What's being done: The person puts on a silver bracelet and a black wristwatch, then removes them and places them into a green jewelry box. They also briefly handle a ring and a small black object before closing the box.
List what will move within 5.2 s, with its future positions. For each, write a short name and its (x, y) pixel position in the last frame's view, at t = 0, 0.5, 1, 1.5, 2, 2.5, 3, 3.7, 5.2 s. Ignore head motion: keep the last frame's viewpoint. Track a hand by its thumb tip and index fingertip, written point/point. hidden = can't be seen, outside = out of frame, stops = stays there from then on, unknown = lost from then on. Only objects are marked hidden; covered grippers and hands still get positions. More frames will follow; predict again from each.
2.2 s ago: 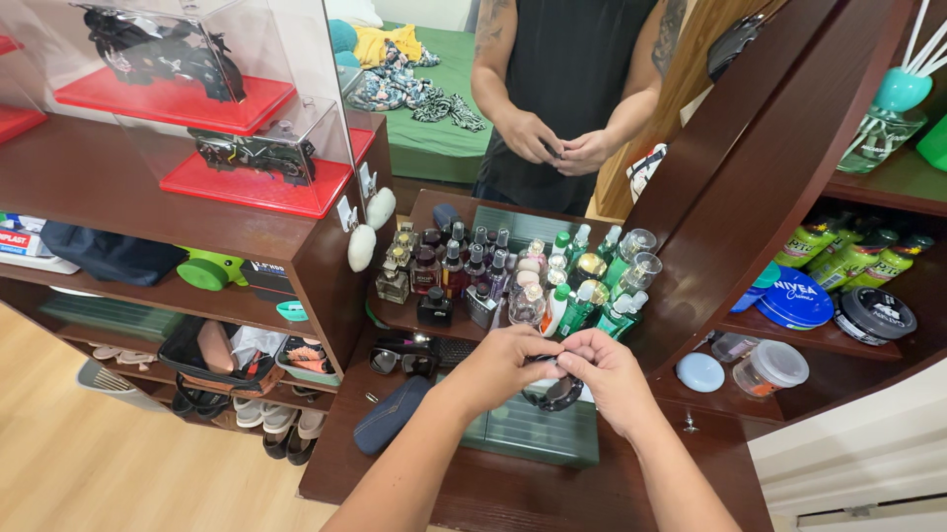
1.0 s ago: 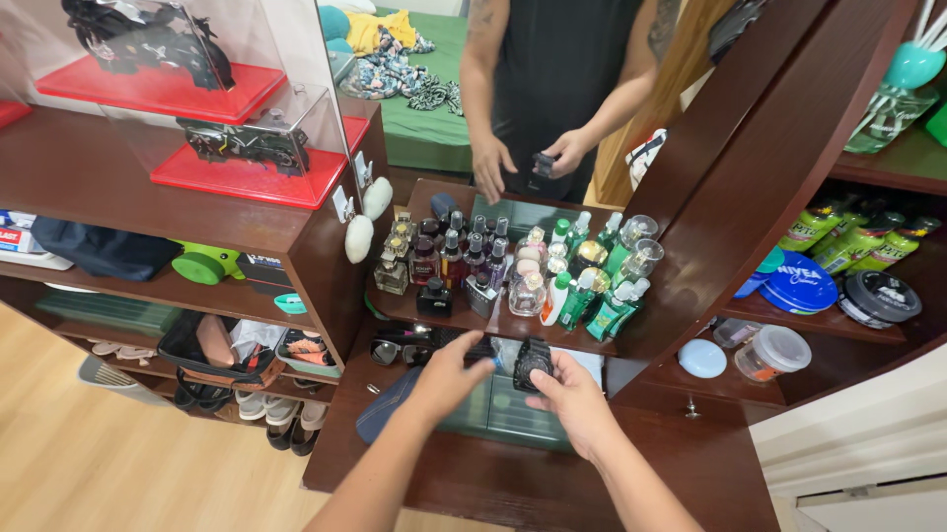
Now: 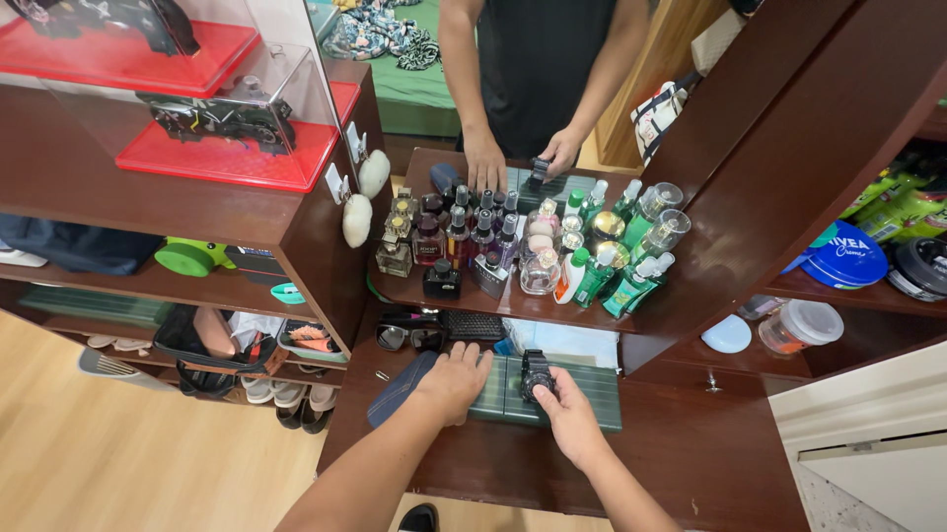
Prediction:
black wristwatch: (536, 375) (538, 376) (537, 374) (483, 383) (466, 383) (469, 392) (468, 388) (466, 386) hidden
left hand: (452, 415)/(486, 351) (476, 343)/(469, 317) (458, 306)/(449, 326) (475, 365)/(473, 370) (457, 381)/(455, 371) (460, 386)/(455, 377) (460, 385)/(455, 378) (466, 406)/(462, 368) (478, 424)/(482, 370)
right hand: (536, 387)/(532, 374) (539, 387)/(534, 374) (537, 385)/(533, 372) (489, 381)/(480, 374) (469, 385)/(469, 384) (475, 387)/(476, 384) (474, 383)/(479, 385) (478, 383)/(478, 381) (535, 433)/(536, 359)

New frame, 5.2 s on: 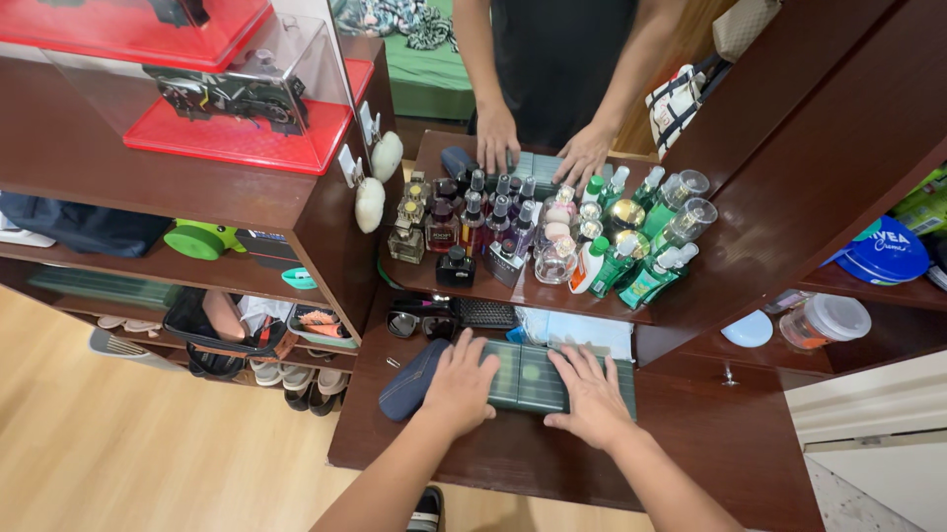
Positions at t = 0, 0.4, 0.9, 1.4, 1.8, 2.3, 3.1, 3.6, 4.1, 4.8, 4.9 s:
green jewelry box: (542, 378) (545, 379) (553, 383) (606, 400) (630, 398) (635, 402) (632, 398) (641, 402) stops
left hand: (491, 414)/(495, 360) (501, 414)/(511, 342) (508, 418)/(518, 347) (566, 435)/(574, 363) (584, 433)/(593, 361) (585, 433)/(599, 358) (583, 432)/(597, 362) (583, 433)/(600, 363) (586, 436)/(600, 364) (593, 438)/(599, 362) (602, 445)/(606, 368)
right hand: (548, 425)/(551, 350) (550, 423)/(550, 351) (558, 427)/(558, 354) (626, 446)/(631, 377) (688, 444)/(703, 394) (690, 444)/(704, 393) (708, 448)/(696, 377) (735, 374)/(718, 364) (736, 366)/(722, 359) (724, 436)/(708, 399) (722, 439)/(706, 402)

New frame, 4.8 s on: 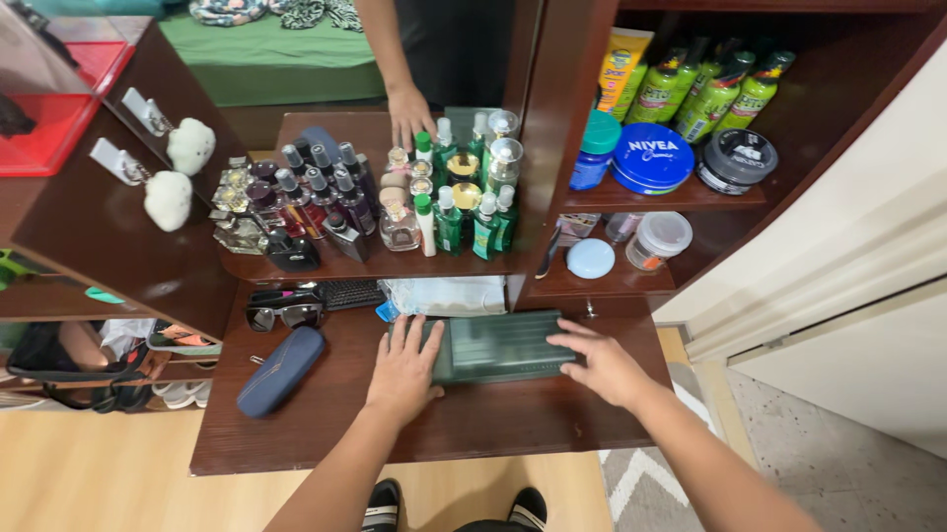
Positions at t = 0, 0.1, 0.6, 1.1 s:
left hand: (444, 396)/(441, 321) (449, 401)/(448, 326) (447, 386)/(468, 352) (446, 386)/(468, 355)

